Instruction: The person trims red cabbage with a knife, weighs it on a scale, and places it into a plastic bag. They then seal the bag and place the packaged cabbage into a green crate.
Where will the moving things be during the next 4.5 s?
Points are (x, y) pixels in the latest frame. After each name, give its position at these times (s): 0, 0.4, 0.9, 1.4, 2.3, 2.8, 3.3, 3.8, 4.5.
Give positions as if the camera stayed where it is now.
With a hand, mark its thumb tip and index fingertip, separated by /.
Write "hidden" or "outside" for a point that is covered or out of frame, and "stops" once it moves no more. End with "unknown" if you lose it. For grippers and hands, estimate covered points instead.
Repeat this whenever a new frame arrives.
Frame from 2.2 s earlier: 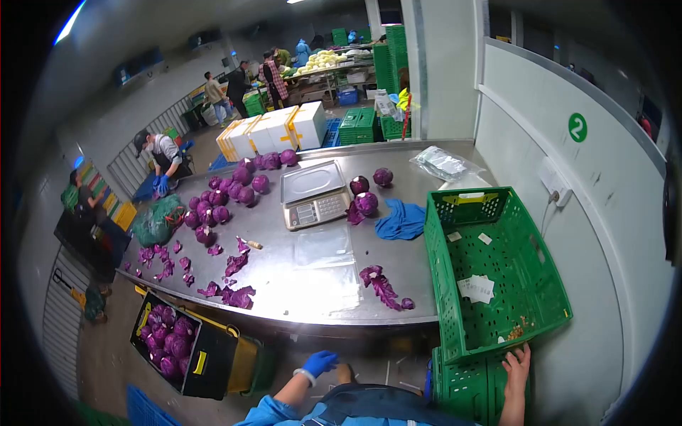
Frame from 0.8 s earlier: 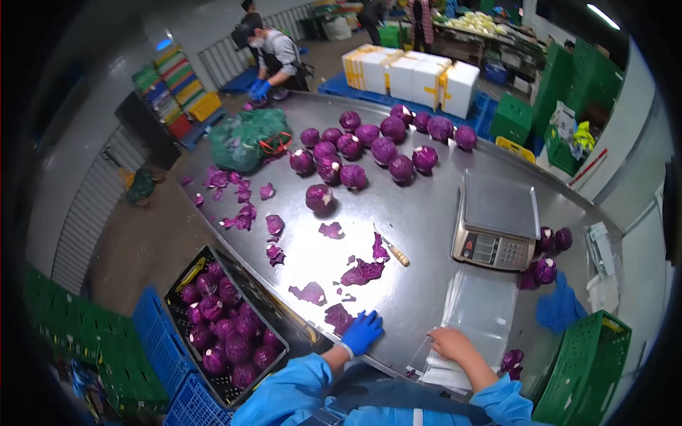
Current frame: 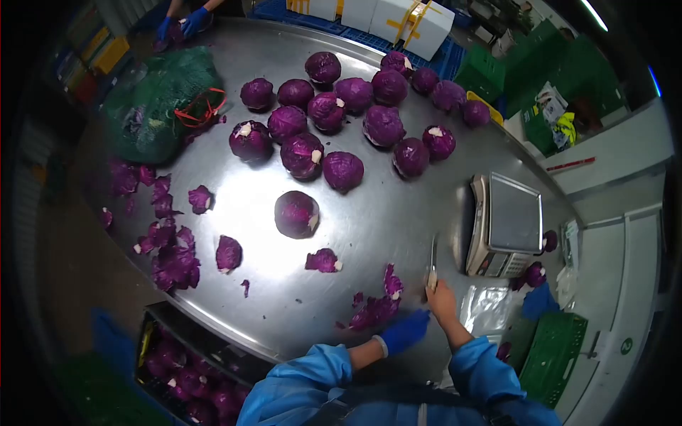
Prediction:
wooden-handled knife: (433, 266) (441, 290) (438, 301) stops
red cabbage: (424, 80) (424, 80) (424, 80) (424, 80) (424, 80) (424, 80) (424, 80) (426, 78) (407, 114)
red cabbage: (475, 113) (475, 113) (475, 113) (475, 113) (475, 113) (475, 113) (475, 113) (472, 110) (451, 172)
wrinkled red cabbage: (448, 96) (448, 96) (448, 96) (448, 96) (448, 96) (443, 93) (430, 132) (413, 184) (413, 184)
red cabbage: (438, 142) (438, 142) (438, 142) (438, 142) (438, 142) (438, 142) (428, 168) (403, 224) (403, 224)
red cabbage: (389, 87) (389, 87) (389, 87) (389, 87) (389, 87) (389, 87) (373, 146) (351, 171) (315, 213)
red cabbage: (395, 65) (395, 65) (395, 65) (395, 65) (395, 65) (396, 67) (396, 124) (356, 201) (356, 201)
red cabbage: (383, 126) (383, 126) (383, 126) (381, 133) (454, 206) (429, 254) stops
dark red cabbage: (410, 157) (410, 157) (410, 157) (410, 157) (457, 249) (458, 271) stops
red cabbage: (353, 95) (353, 95) (353, 95) (355, 97) (392, 213) (411, 289) stops
red cabbage: (323, 68) (323, 68) (323, 68) (324, 77) (381, 224) (381, 243) (381, 261) stops
red cabbage: (257, 94) (257, 94) (257, 94) (266, 94) hidden hidden (277, 262) stops
loose cabbage leaves: (375, 309) (248, 267) hidden hidden hidden hidden hidden hidden hidden
left hand: (416, 322)/(423, 315) (231, 254)/(230, 241) (235, 105)/(227, 96) (259, 99)/(255, 87) (321, 197)/(336, 193) (405, 62)/(384, 47) (401, 130)/(405, 104) (431, 89)/(432, 62) (427, 119)/(422, 98)
right hand: (427, 288)/(436, 285) (435, 319)/(447, 312) (360, 96)/(363, 75) (319, 70)/(319, 60) (405, 212)/(382, 186) (445, 105)/(449, 78) (440, 144)/(436, 117) (465, 114)/(480, 95) (465, 169)/(480, 146)

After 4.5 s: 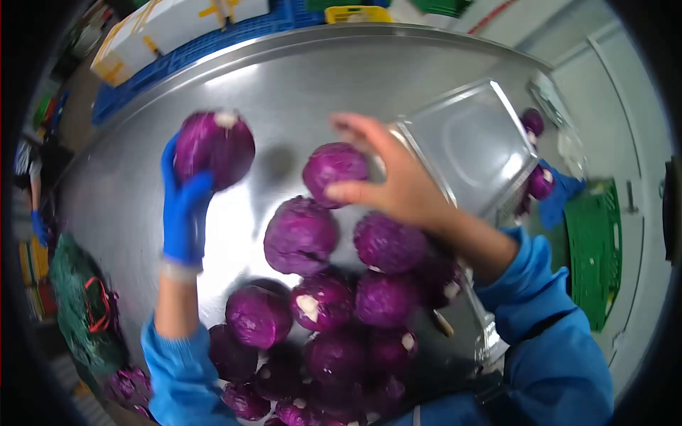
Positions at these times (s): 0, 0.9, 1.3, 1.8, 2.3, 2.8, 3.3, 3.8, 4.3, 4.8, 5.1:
red cabbage: hidden (283, 383) (283, 383) (283, 383) (283, 383) (277, 375) (467, 416) (506, 420) outside outside (131, 377)
red cabbage: (200, 299) (200, 299) (361, 379) (510, 334) (499, 159) (519, 170) stops
small red cabbage: hidden (548, 252) (563, 249) (563, 240) stops
red cabbage: (214, 149) (341, 177) stops
red cabbage: (336, 174) (389, 240) stops
left hand: (206, 175)/(187, 131) (503, 369)/(503, 362) (420, 395)/(391, 417) (526, 372)/(503, 356) (397, 412)/(390, 406) (295, 373)/(253, 376) (500, 415)/outside outside outside outside/(107, 423) (133, 389)/(114, 360)
right hand: (336, 202)/(339, 115) (555, 267)/(568, 249) (570, 270)/(581, 251) (521, 361)/(530, 334) (514, 168)/(518, 124) (512, 339)/(506, 335) (491, 409)/(456, 400) (534, 408)/(511, 400) outside/(485, 417) outside/(414, 419) (438, 355)/(446, 333)

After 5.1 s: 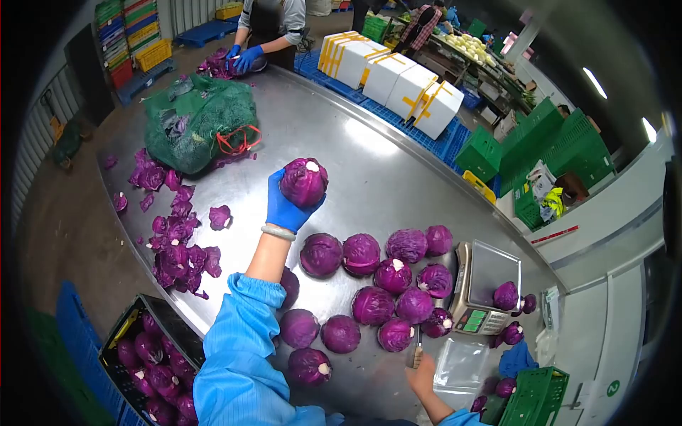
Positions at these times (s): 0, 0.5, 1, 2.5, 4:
wooden-handled knife: (417, 349) (408, 352) (406, 360) (411, 393) (393, 381)
red cabbage: (304, 182) (307, 160) (313, 148) (384, 398) (384, 405)
left hand: (310, 184)/(306, 167) (290, 148)/(308, 142) (298, 134)/(313, 131) (394, 410)/(377, 386) (389, 417)/(377, 393)
right hand: (405, 369)/(419, 357) (405, 360)/(415, 354) (396, 368)/(413, 361) (420, 403)/(423, 392) (402, 391)/(404, 386)

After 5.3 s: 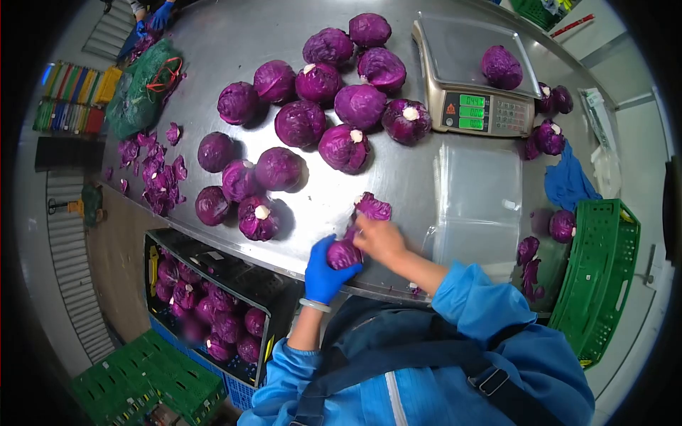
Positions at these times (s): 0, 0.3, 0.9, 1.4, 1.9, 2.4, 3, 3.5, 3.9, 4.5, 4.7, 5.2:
wooden-handled knife: (355, 222) (350, 213) (385, 185) (348, 217) (343, 233) (334, 216) (350, 235) (322, 250) (349, 220) (317, 245) (329, 241) (362, 201)
red cabbage: (343, 255) (317, 245) (310, 246) (337, 243) (340, 235) (342, 232) (332, 247) (330, 254) (318, 251) (333, 260) (338, 265) (334, 259)
peeled cabbage leaves: (373, 208) (356, 214) (330, 209) stops
left hand: (357, 268)/(330, 237) (322, 256)/(297, 222) (278, 246)/(299, 232) (339, 262)/(311, 242) (358, 246)/(320, 222) (356, 242)/(321, 220) (334, 247)/(316, 236) (342, 269)/(314, 232) (307, 264)/(303, 231) (317, 249)/(332, 243) (321, 247)/(340, 243) (312, 245)/(334, 241)
right hand: (356, 234)/(365, 225) (349, 248)/(354, 210) (376, 212)/(383, 205) (347, 244)/(348, 225) (370, 250)/(353, 228) (362, 231)/(348, 210) (345, 231)/(353, 228) (330, 255)/(329, 230) (349, 247)/(355, 221) (342, 270)/(330, 249) (344, 271)/(333, 248) (363, 247)/(358, 227)

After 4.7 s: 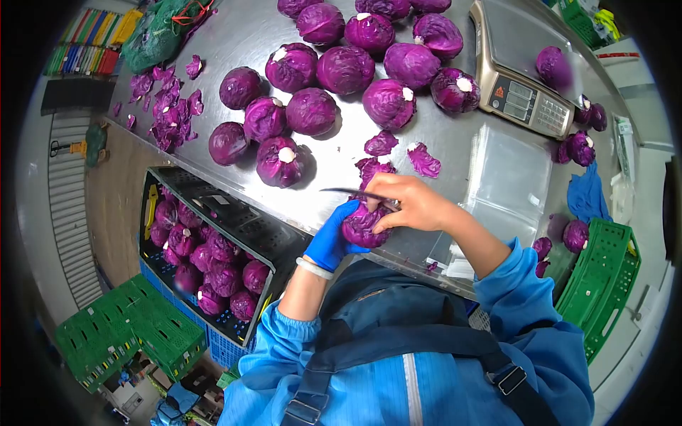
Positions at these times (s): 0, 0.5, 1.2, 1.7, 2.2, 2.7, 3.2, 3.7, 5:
wooden-handled knife: (368, 196) (410, 159) (460, 173) (416, 189) (403, 209) (429, 193) hidden hidden (338, 146)
red cabbage: (365, 225) (359, 218) (355, 221) (375, 199) (345, 218) (398, 191) (471, 142) (474, 135) (474, 135)
peeled cabbage leaves: (380, 162) (380, 162) (380, 162) (380, 162) (380, 162) (380, 162) (396, 188) (389, 205) (172, 118)
left hand: (352, 201)/(371, 201) (341, 198)/(364, 198) (339, 208)/(365, 200) (331, 205)/(370, 218) (335, 228)/(335, 200) (379, 205)/(377, 179) (391, 215)/(396, 158) (378, 232)/(393, 178) (214, 140)/(200, 126)
right hand: (378, 232)/(370, 205) (402, 210)/(399, 187) (453, 170)/(441, 163) (396, 207)/(389, 180) (381, 232)/(387, 226) (419, 199)/(412, 181) (466, 164)/(476, 133) (401, 227)/(409, 176) (331, 168)/(324, 152)

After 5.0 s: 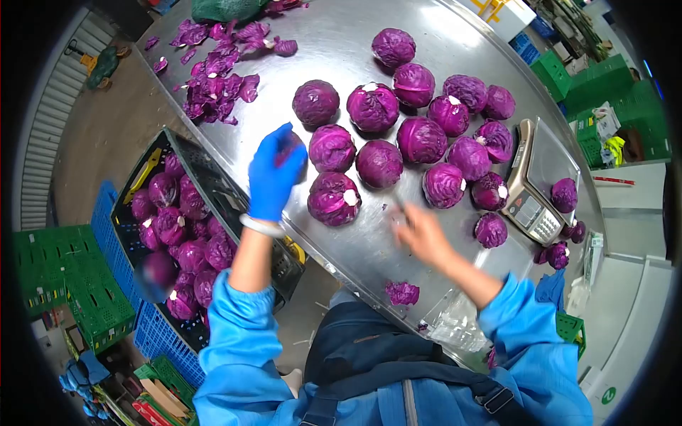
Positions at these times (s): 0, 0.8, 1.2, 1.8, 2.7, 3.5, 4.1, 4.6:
wooden-handled knife: (400, 208) (456, 180) (434, 235) (429, 276) (413, 250) stops
red cabbage: (564, 195) (564, 195) (564, 195) (564, 195) (564, 195) (564, 195) (567, 196) (546, 297)
red cabbage with pale patch: (379, 163) (362, 185) (396, 227) (396, 263) (510, 335) (533, 312) (520, 251) (518, 282)
left hand: (303, 152)/(289, 127) (347, 189)/(354, 165) (365, 224)/(395, 219) (391, 252)/(403, 245) (470, 329)/(476, 321) (536, 310)/(533, 288) (535, 262)/(525, 235) (529, 280)/(521, 270)
right hand: (397, 228)/(393, 211) (447, 191)/(448, 164) (430, 248)/(423, 214) (446, 276)/(430, 279) (520, 346)/(521, 332) (544, 345)/(565, 327) (567, 202)/(576, 191) (535, 306)/(557, 289)

